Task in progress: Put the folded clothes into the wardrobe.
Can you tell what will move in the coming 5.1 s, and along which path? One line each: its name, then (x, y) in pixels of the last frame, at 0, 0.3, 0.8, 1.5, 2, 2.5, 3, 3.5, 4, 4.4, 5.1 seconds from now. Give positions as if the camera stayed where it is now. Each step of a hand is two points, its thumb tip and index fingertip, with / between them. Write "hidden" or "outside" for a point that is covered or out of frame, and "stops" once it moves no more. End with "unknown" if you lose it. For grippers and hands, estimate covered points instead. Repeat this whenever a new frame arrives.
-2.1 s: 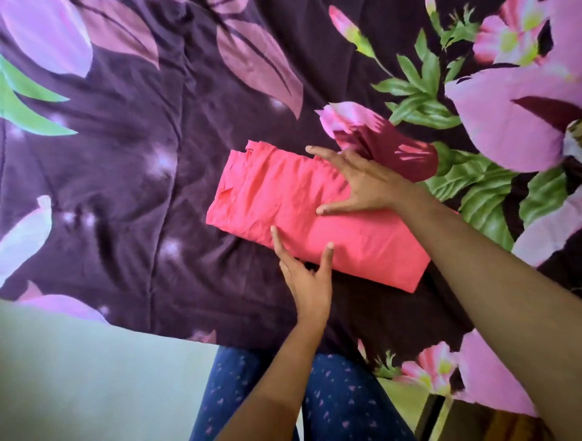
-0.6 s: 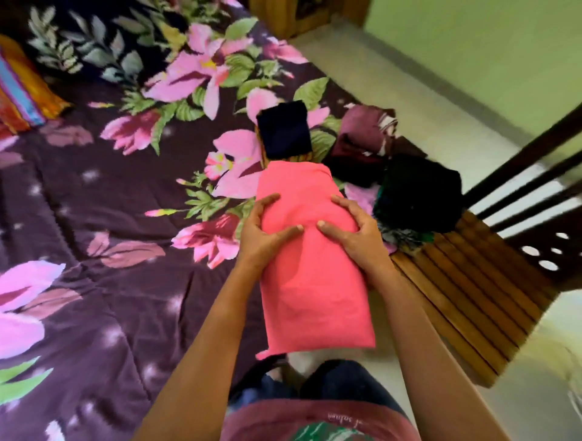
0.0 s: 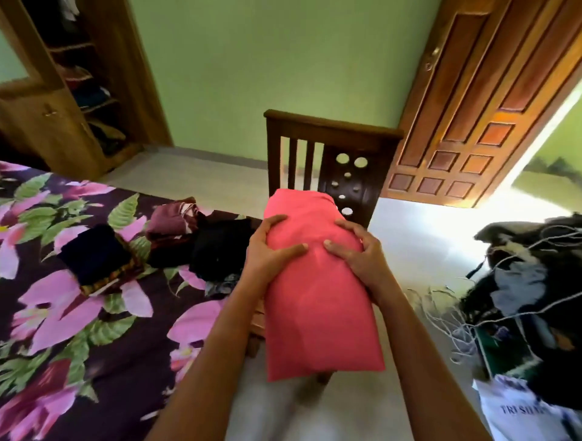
folded coral pink cloth: (318, 282) (430, 268) (490, 201) (458, 131) (398, 100) (333, 78) (271, 55) (219, 51) (171, 42) (137, 32) (84, 24)
left hand: (311, 244)/(290, 214) (428, 225)/(409, 194) (496, 169)/(476, 149) (454, 110)/(440, 99) (386, 95)/(375, 88) (319, 79)/(311, 71) (260, 62)/(251, 55) (207, 56)/(198, 51) (162, 50)/(153, 45) (130, 42)/(120, 37) (80, 31)/(70, 26)
right hand: (322, 242)/(331, 220) (448, 224)/(454, 204) (508, 169)/(512, 158) (461, 108)/(461, 101) (390, 96)/(387, 88) (322, 78)/(319, 72) (261, 61)/(257, 56) (209, 55)/(204, 51) (163, 48)/(159, 45) (131, 41)/(127, 38) (81, 31)/(77, 26)

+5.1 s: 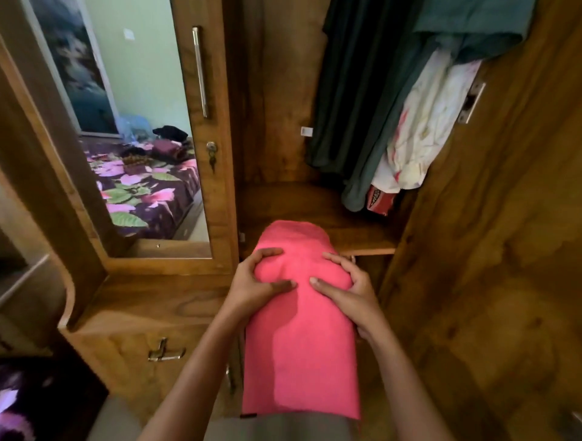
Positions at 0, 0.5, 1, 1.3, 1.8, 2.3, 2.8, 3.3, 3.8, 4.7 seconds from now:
folded coral pink cloth: (300, 318) (286, 220) (285, 207) (280, 197) (277, 191) (283, 189) (297, 219) hidden hidden hidden
left hand: (301, 284)/(287, 250) (275, 221)/(274, 201) (285, 235)/(277, 229) (275, 215)/(270, 213) (271, 222)/(265, 214) (272, 230)/(270, 222) (144, 421)/(118, 382) unknown
right hand: (308, 278)/(317, 253) (296, 216)/(301, 205) (291, 239)/(290, 240) (285, 221)/(283, 225) (289, 220)/(287, 220) (288, 224)/(287, 212) (169, 393)/(149, 358) unknown

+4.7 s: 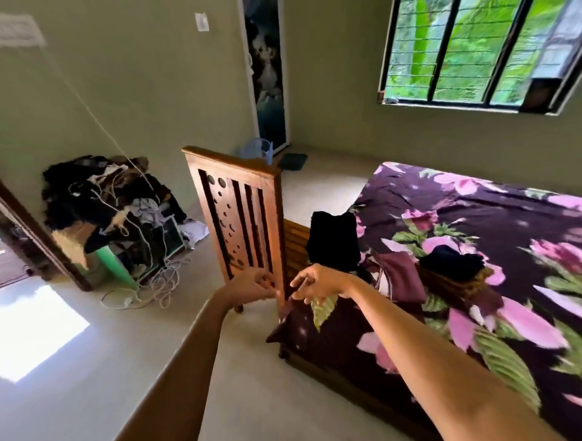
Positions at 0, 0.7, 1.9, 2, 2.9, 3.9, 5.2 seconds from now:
folded mauve and maroon clothes stack: (397, 275) (397, 275) (399, 281) (397, 282) (398, 279) (430, 266) hidden
left hand: (276, 295)/(275, 284) (407, 253)/(406, 249) (395, 273)/(366, 273) (394, 274)/(365, 275) (395, 271)/(371, 273) (432, 256)/(434, 244) unknown
right hand: (291, 297)/(291, 287) (421, 253)/(423, 252) (405, 265)/(414, 275) (403, 266)/(411, 277) (404, 268)/(408, 274) (452, 258)/(466, 251) unknown

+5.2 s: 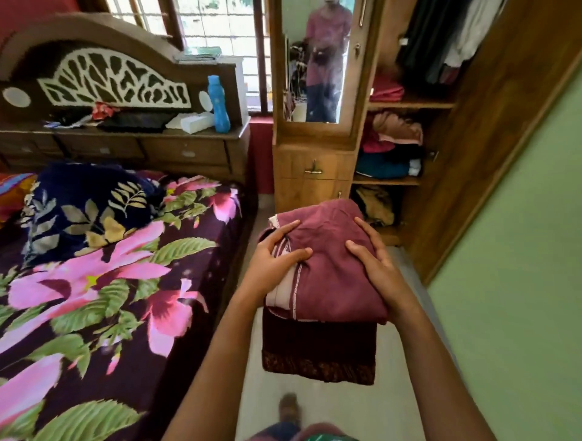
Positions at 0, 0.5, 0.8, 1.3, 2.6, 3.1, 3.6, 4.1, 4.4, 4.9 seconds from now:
folded mauve and maroon clothes stack: (323, 286) (397, 166) (429, 139) (458, 93) (401, 60) (396, 64) (396, 57) (394, 64) hidden hidden
left hand: (312, 251)/(304, 220) (390, 162)/(386, 145) (418, 145)/(416, 131) (441, 101)/(427, 94) (391, 66)/(386, 62) (383, 75)/(376, 71) (388, 75)/(385, 70) (455, 94)/(457, 91) (518, 161)/(530, 165) outside
right hand: (347, 236)/(355, 212) (414, 162)/(424, 147) (440, 144)/(450, 133) (458, 98)/(463, 89) (392, 65)/(391, 66) (390, 76)/(387, 80) (396, 69)/(395, 68) (453, 107)/(457, 107) (532, 167)/(548, 174) outside

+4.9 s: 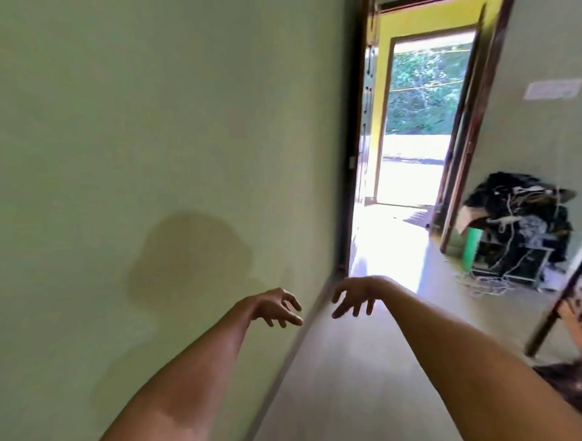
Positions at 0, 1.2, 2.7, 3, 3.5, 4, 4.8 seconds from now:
left hand: (305, 321)/(303, 311) (496, 208)/(495, 209) outside outside outside outside outside
right hand: (338, 315)/(340, 300) (502, 212)/(502, 214) outside outside outside outside outside

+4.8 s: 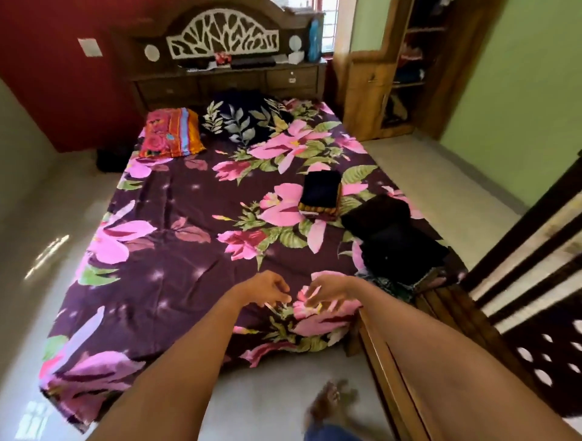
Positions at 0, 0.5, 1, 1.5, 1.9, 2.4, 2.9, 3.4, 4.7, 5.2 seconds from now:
folded dark brown garment: (375, 216) (375, 216) (375, 216) (382, 211) (381, 218) (383, 208) (405, 170) (486, 206) hidden outside
left hand: (293, 296)/(290, 291) (357, 232)/(354, 230) (370, 211)/(369, 211) (374, 203)/(372, 198) (376, 212)/(375, 201) (381, 200)/(382, 190) (403, 159)/(405, 148) (490, 191)/(507, 173) unknown
right hand: (310, 303)/(311, 298) (362, 231)/(363, 231) (378, 211)/(380, 214) (383, 204)/(402, 208) (380, 208)/(407, 207) (384, 198)/(406, 195) (407, 163)/(435, 158) (499, 198)/(564, 202) unknown

